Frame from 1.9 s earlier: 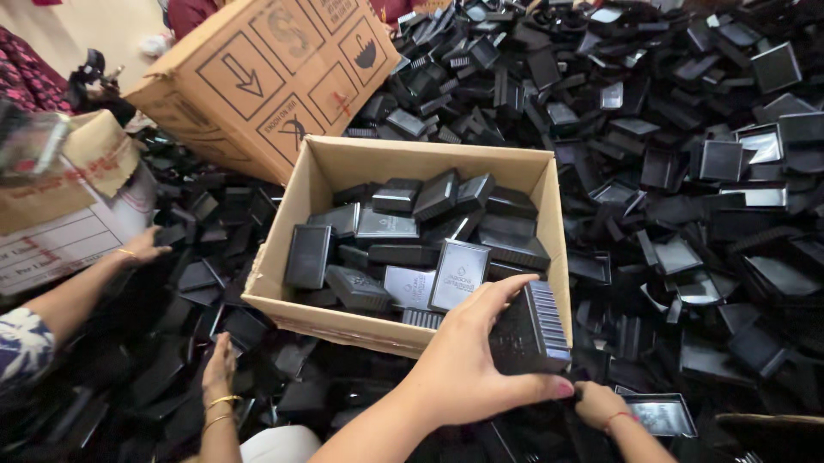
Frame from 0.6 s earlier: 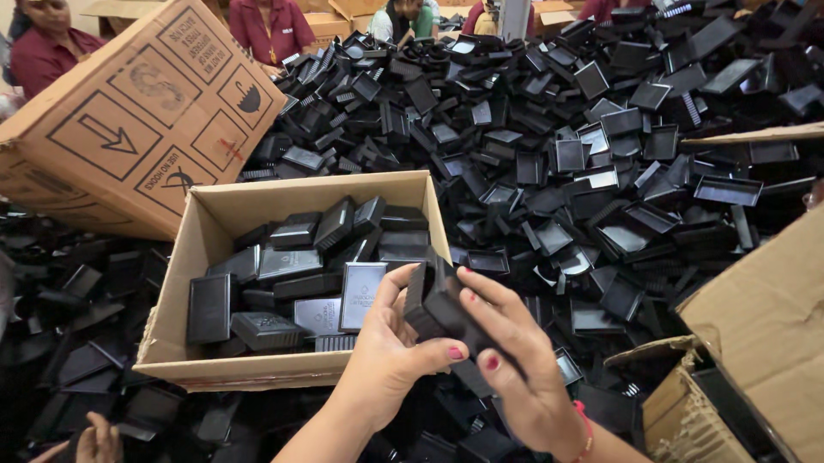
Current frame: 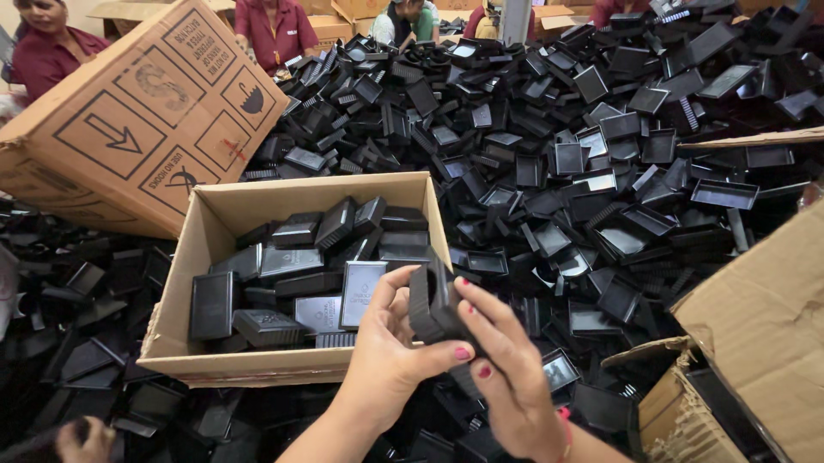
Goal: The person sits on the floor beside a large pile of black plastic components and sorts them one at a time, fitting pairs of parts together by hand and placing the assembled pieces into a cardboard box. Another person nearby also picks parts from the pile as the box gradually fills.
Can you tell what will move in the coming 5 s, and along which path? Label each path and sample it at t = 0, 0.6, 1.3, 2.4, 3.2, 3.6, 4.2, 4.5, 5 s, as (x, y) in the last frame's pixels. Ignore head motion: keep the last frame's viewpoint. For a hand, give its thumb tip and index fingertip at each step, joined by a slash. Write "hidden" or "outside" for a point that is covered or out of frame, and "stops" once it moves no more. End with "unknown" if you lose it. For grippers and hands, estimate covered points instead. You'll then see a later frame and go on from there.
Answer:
black ribbed plastic tray: (429, 315) (416, 350) (306, 282) stops
black plastic lid: (453, 313) (423, 338) (307, 276) stops
black ribbed plastic tray: hidden hidden hidden (526, 312) (476, 369) (470, 347) (493, 363) (528, 326) (512, 323)
black plastic lid: hidden hidden hidden (532, 307) (473, 336) (454, 305) (478, 342) (441, 292) (483, 345)
left hand: (462, 352)/(429, 271) (428, 363)/(375, 331) (359, 313)/(344, 266) (432, 341)/(427, 295) (449, 329)/(453, 310) (419, 307)/(422, 282) (471, 339)/(484, 307) (426, 295)/(420, 294) (481, 348)/(476, 286)
right hand: (478, 356)/(462, 302) (446, 384)/(430, 325) (527, 363)/(537, 354) (520, 311)/(505, 300) (479, 365)/(457, 340) (486, 328)/(469, 308) (508, 335)/(471, 324) (513, 345)/(541, 289) (508, 344)/(523, 283)

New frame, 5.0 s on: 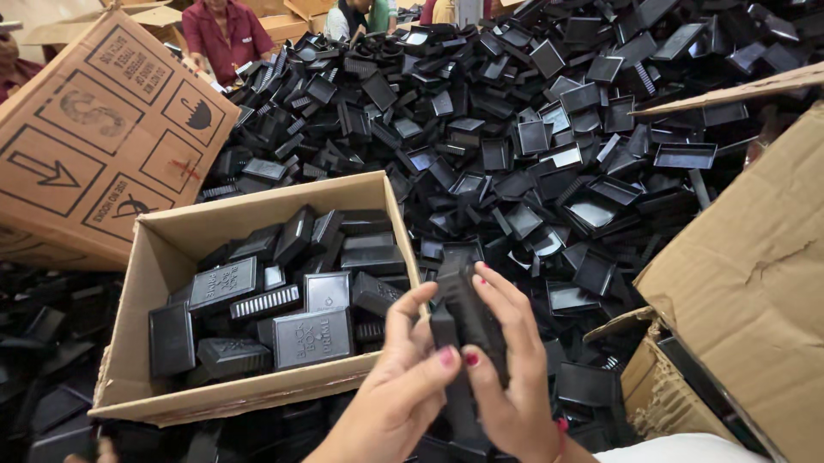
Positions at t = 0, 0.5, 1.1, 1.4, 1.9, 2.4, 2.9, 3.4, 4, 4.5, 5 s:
black ribbed plastic tray: (474, 322) (446, 335) (420, 406) (229, 265) hidden hidden hidden hidden hidden hidden hidden
black plastic lid: (447, 347) (425, 337) (423, 393) (233, 257) hidden hidden hidden hidden hidden hidden hidden
black ribbed plastic tray: hidden hidden hidden hidden hidden hidden (478, 378) (371, 351) (315, 353) (405, 359) (415, 357)
black plastic lid: hidden hidden hidden hidden hidden hidden hidden hidden (457, 411) (456, 345) (444, 366)
left hand: (443, 353)/(437, 286) (433, 348)/(415, 285) (419, 430)/(365, 369) (235, 278)/(199, 245) (298, 342)/(286, 294) (357, 356)/(354, 309) (432, 393)/(411, 310) (400, 355)/(358, 273) (318, 333)/(290, 268) (434, 402)/(416, 303) (439, 399)/(418, 308)
right hand: (471, 344)/(481, 278) (467, 356)/(451, 290) (428, 423)/(403, 369) (488, 305)/(485, 264) (512, 353)/(526, 332) (473, 418)/(488, 388) (478, 315)/(464, 333) (488, 297)/(489, 287) (464, 410)/(450, 398) (462, 384)/(473, 344) (464, 414)/(451, 340)

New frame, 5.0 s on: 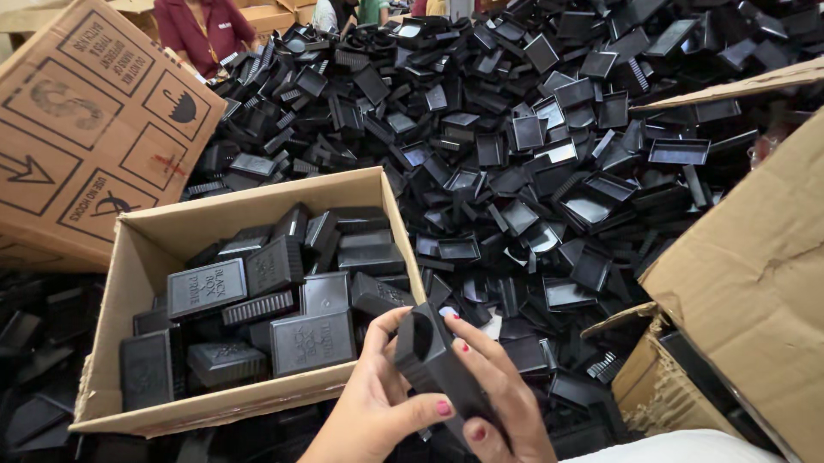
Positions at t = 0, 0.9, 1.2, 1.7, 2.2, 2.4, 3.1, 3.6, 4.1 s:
black ribbed plastic tray: (420, 360) (424, 375) (294, 327) (209, 311) stops
black plastic lid: (452, 370) (432, 364) (297, 318) (209, 307) stops
black ribbed plastic tray: hidden hidden hidden hidden (450, 381) (510, 352) (368, 348) (302, 364) (284, 372)
left hand: (447, 404)/(420, 309) (422, 368)/(385, 308) (329, 334)/(287, 318) (252, 345)/(245, 308) (340, 348)/(335, 302) (430, 368)/(412, 297) (359, 381)/(330, 278) (246, 344)/(307, 309) (247, 335)/(283, 319)
right hand: (475, 420)/(458, 342) (442, 401)/(441, 359) (464, 368)/(468, 314) (471, 361)/(474, 350) (480, 369)/(475, 360) (517, 348)/(508, 347) (501, 311)/(499, 307) (510, 325)/(511, 320) (517, 365)/(519, 347)

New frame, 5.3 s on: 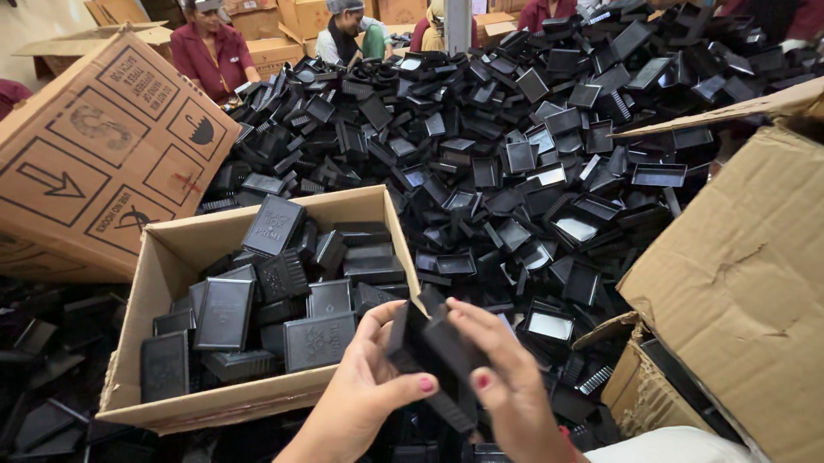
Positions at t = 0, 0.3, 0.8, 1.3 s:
black ribbed plastic tray: (422, 367) (428, 362) (411, 365) (275, 305)
black plastic lid: (453, 342) (466, 339) (423, 353) (278, 296)
left hand: (432, 382)/(412, 306) (436, 381)/(411, 304) (409, 361)/(391, 308) (311, 325)/(253, 313)
right hand: (477, 368)/(455, 318) (489, 369)/(466, 313) (434, 403)/(434, 339) (428, 396)/(420, 349)

